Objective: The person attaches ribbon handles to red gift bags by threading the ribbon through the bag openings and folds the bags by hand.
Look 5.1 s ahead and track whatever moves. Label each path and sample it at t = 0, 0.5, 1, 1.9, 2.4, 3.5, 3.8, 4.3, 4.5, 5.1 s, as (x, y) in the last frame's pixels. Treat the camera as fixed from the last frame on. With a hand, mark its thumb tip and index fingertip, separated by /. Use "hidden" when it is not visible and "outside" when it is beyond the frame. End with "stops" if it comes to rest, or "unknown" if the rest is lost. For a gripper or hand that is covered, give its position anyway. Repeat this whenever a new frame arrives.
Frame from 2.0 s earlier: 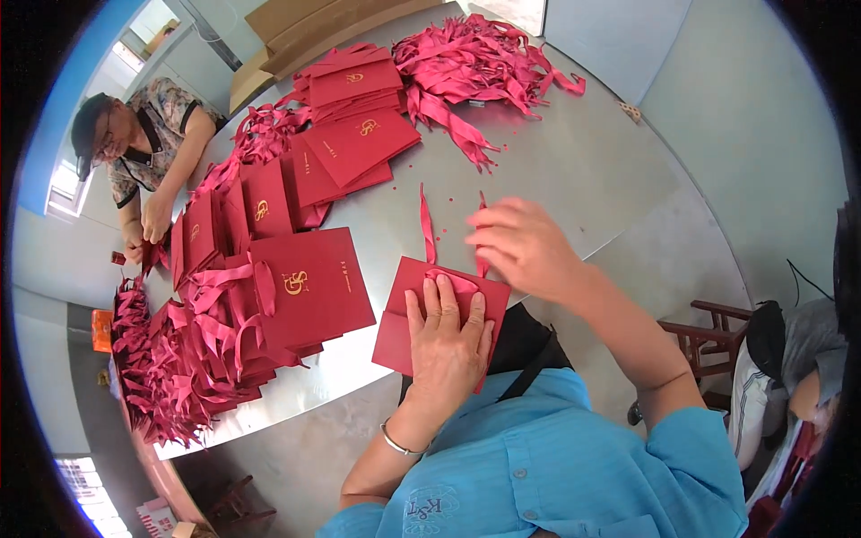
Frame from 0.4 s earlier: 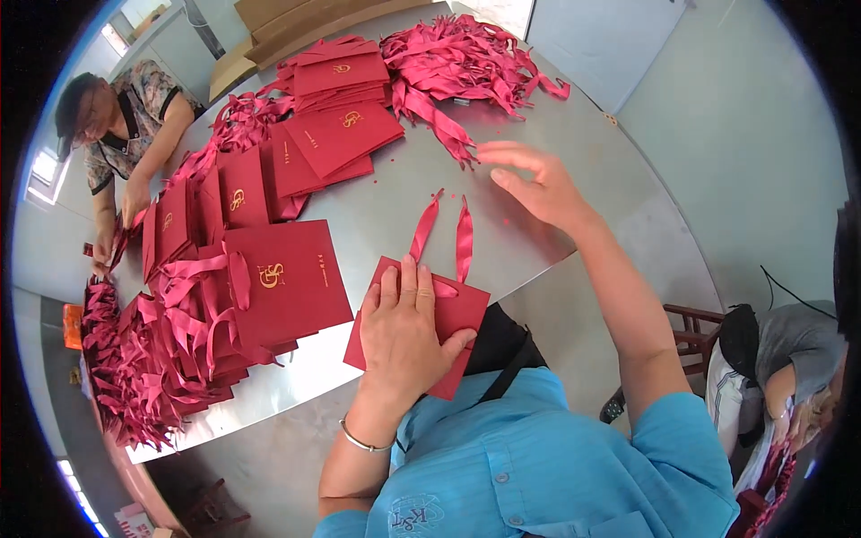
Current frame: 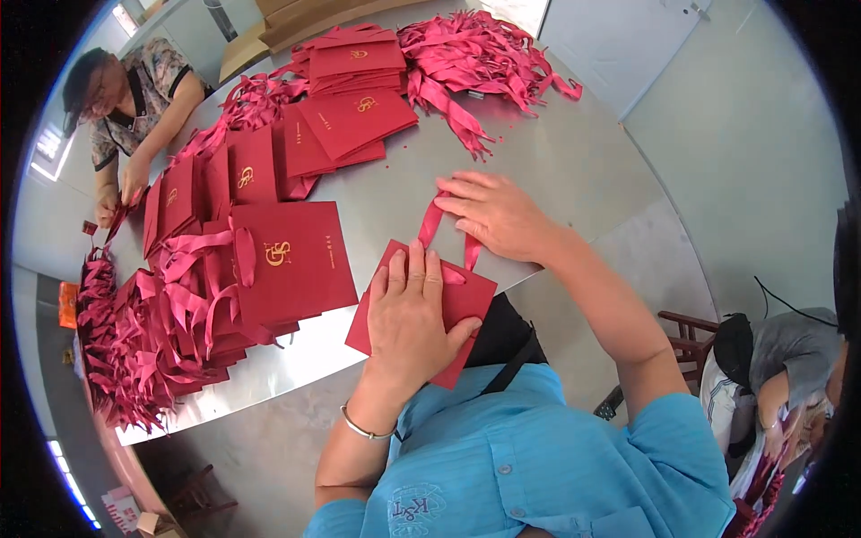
red gift bag with gold logo and ribbon handle: (421, 313) (421, 313) (421, 313) (421, 313) (421, 313) (429, 305) (458, 341) (463, 357) stops
left hand: (470, 322)/(429, 254) (470, 320)/(416, 255) (495, 332)/(465, 281) (488, 310)/(463, 282) (474, 312)/(460, 274) (437, 315)/(436, 293) (444, 315)/(444, 309) (452, 314)/(449, 310) (447, 322)/(444, 312) (451, 321)/(449, 312)
right hand: (460, 221)/(442, 199) (482, 254)/(468, 242) (483, 268)/(478, 262) (489, 261)/(472, 264) (520, 279)/(516, 268) (489, 321)/(469, 291) (498, 315)/(474, 294) (485, 311)/(465, 301) (480, 320)/(458, 311) (474, 327)/(468, 310)

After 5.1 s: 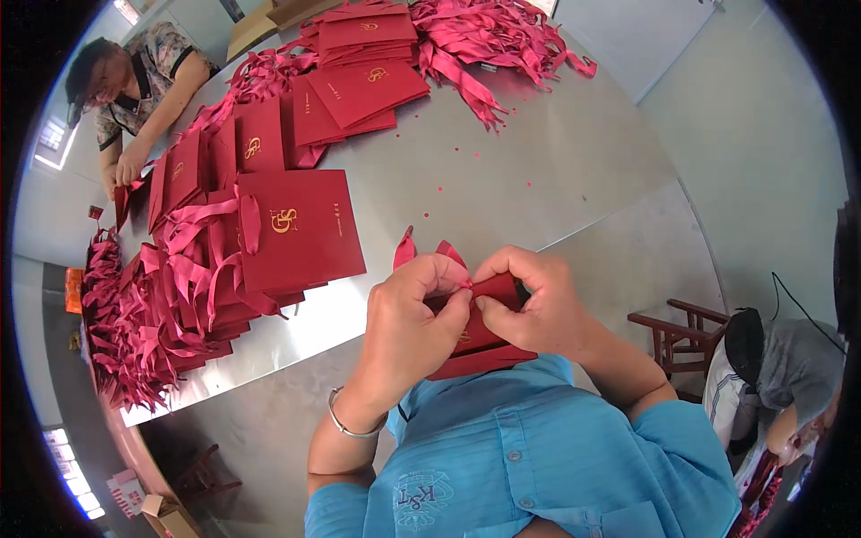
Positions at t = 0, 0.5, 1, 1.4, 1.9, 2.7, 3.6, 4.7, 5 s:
red gift bag with gold logo and ribbon handle: (474, 327) (478, 307) (491, 270) (473, 186) (466, 209) stops
left hand: (461, 291)/(460, 281) (458, 272)/(455, 262) (391, 200)/(400, 180) (403, 239)/(401, 227) (424, 218)/(413, 200) (433, 227)/(424, 199) (443, 226)/(430, 198) (419, 131)/(444, 132) (405, 147)/(431, 140)
right hand: (485, 299)/(480, 280) (496, 285)/(488, 253) (533, 258)/(524, 246) (498, 234)/(494, 205) (483, 258)/(494, 208) (496, 42)/(505, 33) (456, 6)/outside (585, 249)/(593, 223) (588, 259)/(591, 238)

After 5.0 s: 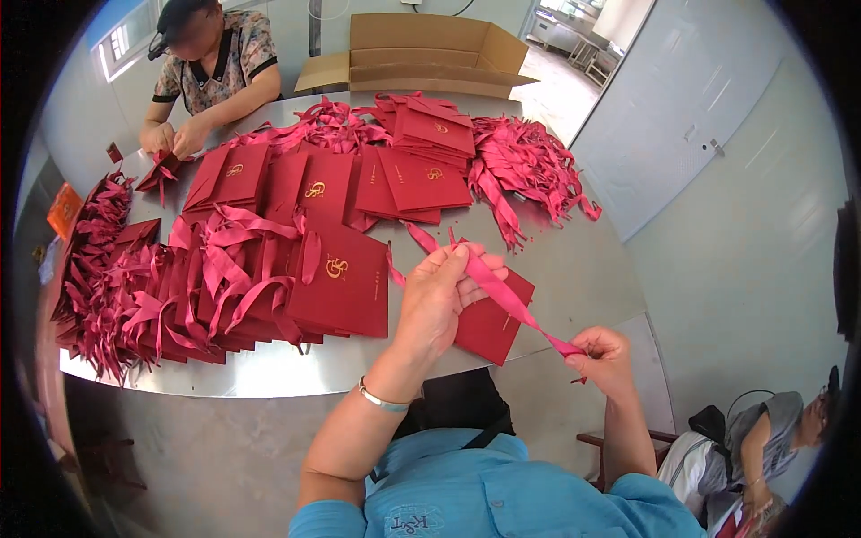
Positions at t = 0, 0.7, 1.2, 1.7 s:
pink satin ribbon: (511, 299) (513, 366) (541, 331) (526, 343)
left hand: (461, 248)/(480, 248) (524, 339)/(533, 353) (454, 281)/(442, 272) (461, 270)/(453, 261)
right hand: (566, 365)/(571, 349) (529, 321)/(520, 322) (542, 294)/(540, 293) (525, 308)/(521, 307)

